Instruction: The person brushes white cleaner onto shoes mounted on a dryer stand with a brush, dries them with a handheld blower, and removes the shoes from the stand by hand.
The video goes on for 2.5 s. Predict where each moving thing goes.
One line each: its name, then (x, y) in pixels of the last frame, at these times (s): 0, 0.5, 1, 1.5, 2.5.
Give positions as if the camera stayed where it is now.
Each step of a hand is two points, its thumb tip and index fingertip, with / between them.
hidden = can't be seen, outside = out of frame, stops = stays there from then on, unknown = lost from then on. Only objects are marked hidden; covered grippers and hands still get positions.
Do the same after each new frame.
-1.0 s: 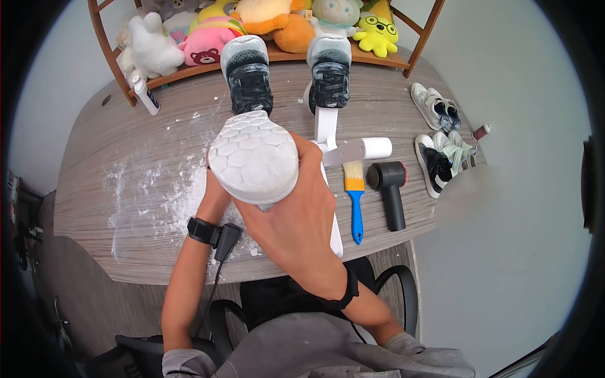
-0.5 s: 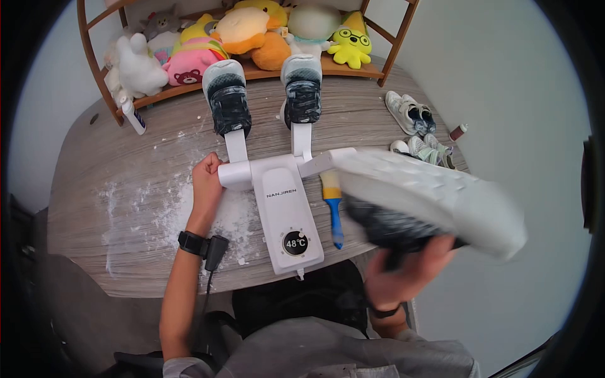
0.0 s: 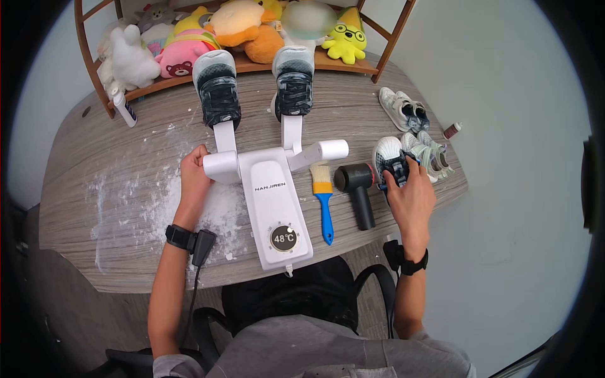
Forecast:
black sneaker with white sole: (391, 164) (377, 164) (354, 157) stops
black sneaker with white sole: (294, 81) (294, 81) (292, 79) (306, 28) (402, 165)
right hand: (392, 172)/(411, 159) (388, 160)/(399, 158) (285, 94)/(321, 90) (296, 45)/(333, 40) (336, 54)/(353, 53)

